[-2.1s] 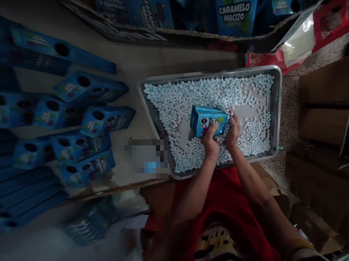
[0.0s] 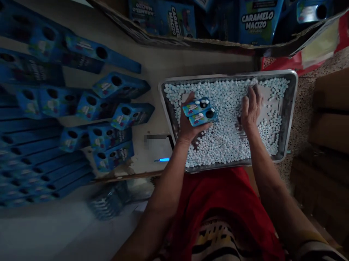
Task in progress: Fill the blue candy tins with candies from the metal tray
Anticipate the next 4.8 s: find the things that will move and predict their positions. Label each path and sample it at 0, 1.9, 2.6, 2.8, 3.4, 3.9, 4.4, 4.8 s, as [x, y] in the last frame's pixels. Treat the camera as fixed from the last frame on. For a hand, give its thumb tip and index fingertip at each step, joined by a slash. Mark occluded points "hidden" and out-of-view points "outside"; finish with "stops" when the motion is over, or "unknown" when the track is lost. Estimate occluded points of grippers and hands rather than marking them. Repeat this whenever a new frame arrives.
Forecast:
blue candy tin: [196, 107] hidden [192, 130] [193, 130] [196, 120] [192, 114] [195, 114] [191, 118]
blue candy tin: [203, 117] hidden [201, 136] [202, 137] stops
handful of pale candies: hidden hidden [224, 122] [225, 125] [223, 117] [231, 112] [237, 112] [204, 115]
right hand: [246, 100]/[247, 88] [215, 150]/[215, 135] [224, 109]/[224, 110] [228, 112]/[226, 111] [237, 97]/[222, 103] [242, 95]/[235, 95] [248, 87]/[242, 101] [208, 88]/[206, 113]

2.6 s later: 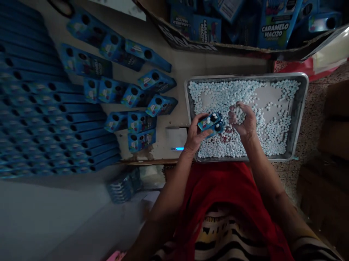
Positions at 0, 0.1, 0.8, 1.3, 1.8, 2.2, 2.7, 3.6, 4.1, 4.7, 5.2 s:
blue candy tin: [209, 121] [210, 122] [215, 112] [211, 107] [214, 107] [211, 110] [212, 109] [196, 111] [209, 109] [207, 108] [193, 110]
handful of pale candies: [238, 115] [239, 117] [242, 105] [245, 107] [252, 105] [226, 103] [239, 101] [234, 102] [230, 103] hidden hidden
left hand: [215, 134]/[206, 114] [215, 129]/[208, 117] [221, 116]/[217, 105] [213, 114]/[212, 102] [218, 112]/[213, 102] [218, 113]/[212, 104] [216, 112]/[210, 102] [193, 117]/[189, 108] [215, 113]/[208, 104] [210, 114]/[209, 104] [195, 117]/[190, 107]
right hand: [239, 103]/[239, 105] [243, 106]/[241, 105] [256, 87]/[242, 95] [256, 92]/[250, 91] [264, 83]/[257, 95] [233, 81]/[227, 103] [251, 86]/[242, 98] [220, 108]/[224, 103] [245, 79]/[234, 100] [236, 102]/[237, 106] [220, 121]/[214, 108]

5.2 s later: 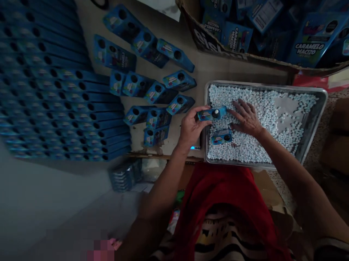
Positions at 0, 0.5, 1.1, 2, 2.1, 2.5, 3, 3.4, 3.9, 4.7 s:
blue candy tin: [212, 114] [184, 117] [187, 115] stops
blue candy tin: [222, 136] [222, 136] [223, 136] [220, 131] [218, 129] [219, 128] [225, 126] [230, 122] [183, 91] [102, 35]
handful of pale candies: hidden [260, 121] [242, 137] [250, 126] [250, 126] [253, 122] [255, 120] hidden hidden hidden
left hand: [213, 121]/[209, 111] [188, 122]/[177, 115] [226, 140]/[225, 133] [220, 132]/[216, 125] [218, 132]/[215, 124] [221, 133]/[217, 124] [223, 129]/[223, 121] [224, 126]/[224, 116] unknown
right hand: [232, 126]/[228, 112] [260, 112]/[257, 114] [254, 123]/[246, 132] [231, 141]/[232, 131] [231, 135]/[232, 128] [262, 108]/[257, 115] [258, 111]/[254, 120] [251, 133]/[253, 124] [234, 112]/[236, 98] [244, 40]/[240, 33]

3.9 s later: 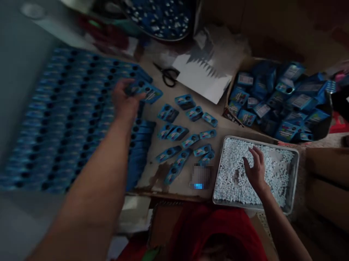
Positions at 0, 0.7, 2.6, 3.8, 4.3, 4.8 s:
blue candy tin: [226, 151] [195, 122] stops
blue candy tin: hidden hidden [240, 164] [231, 168] [240, 164] [248, 160]
blue candy tin: hidden hidden [240, 174] [236, 174] [244, 171] [253, 168]
right hand: [249, 160]/[251, 152] [254, 118]/[251, 113] [239, 166]/[239, 153] [274, 173]/[276, 163] [258, 171]/[262, 161] [269, 168]/[265, 165]

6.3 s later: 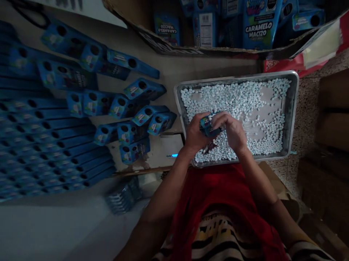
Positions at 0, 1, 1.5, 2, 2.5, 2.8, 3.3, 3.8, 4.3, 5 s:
blue candy tin: [208, 123] [200, 123] [205, 127] [200, 122] [203, 120] [206, 119] [205, 119] [189, 118] [193, 122] [203, 113]
blue candy tin: [213, 131] [203, 132] [209, 134] [205, 130] [207, 130] [209, 127] [207, 128] [193, 127] [196, 131] [198, 128]
handful of pale candies: [233, 125] [233, 125] [221, 123] [223, 120] [225, 117] [227, 115] [207, 112] hidden hidden [224, 108]
left hand: [220, 133]/[209, 115] [210, 136]/[196, 121] [214, 139]/[205, 122] [210, 133]/[198, 116] [213, 136]/[195, 114] [211, 130]/[202, 114] [215, 129]/[200, 112] [200, 128]/[185, 114] [205, 131]/[188, 117] [205, 116]/[202, 107]
right hand: [230, 121]/[212, 130] [233, 113]/[230, 118] [224, 107]/[219, 123] [224, 135]/[226, 127] [230, 104]/[233, 106] [233, 103]/[231, 106] [211, 98]/[205, 105] [225, 109]/[224, 107] [218, 116]/[223, 114] [236, 81]/[226, 92]

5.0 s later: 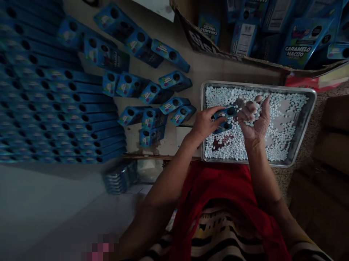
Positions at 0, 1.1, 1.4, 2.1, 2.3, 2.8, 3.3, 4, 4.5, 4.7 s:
blue candy tin: [225, 113] [222, 109] [231, 117] [196, 70] [197, 59] [201, 73] [210, 94] [235, 109] [221, 103] [195, 71]
left hand: [227, 117]/[224, 108] [221, 112]/[228, 101] [222, 120]/[229, 111] [195, 78]/[191, 60] [198, 68]/[196, 51] [200, 80]/[200, 65] [204, 99]/[207, 85] [230, 114]/[241, 95] [216, 106]/[222, 92] [196, 81]/[196, 62]
right hand: [269, 93]/[256, 100] [282, 99]/[272, 113] [262, 114]/[254, 122] [254, 120]/[255, 122] [262, 111]/[258, 117] [236, 123]/[228, 132] [222, 115]/[223, 111] [267, 91]/[255, 108] [256, 118]/[256, 124] [254, 121]/[253, 123]

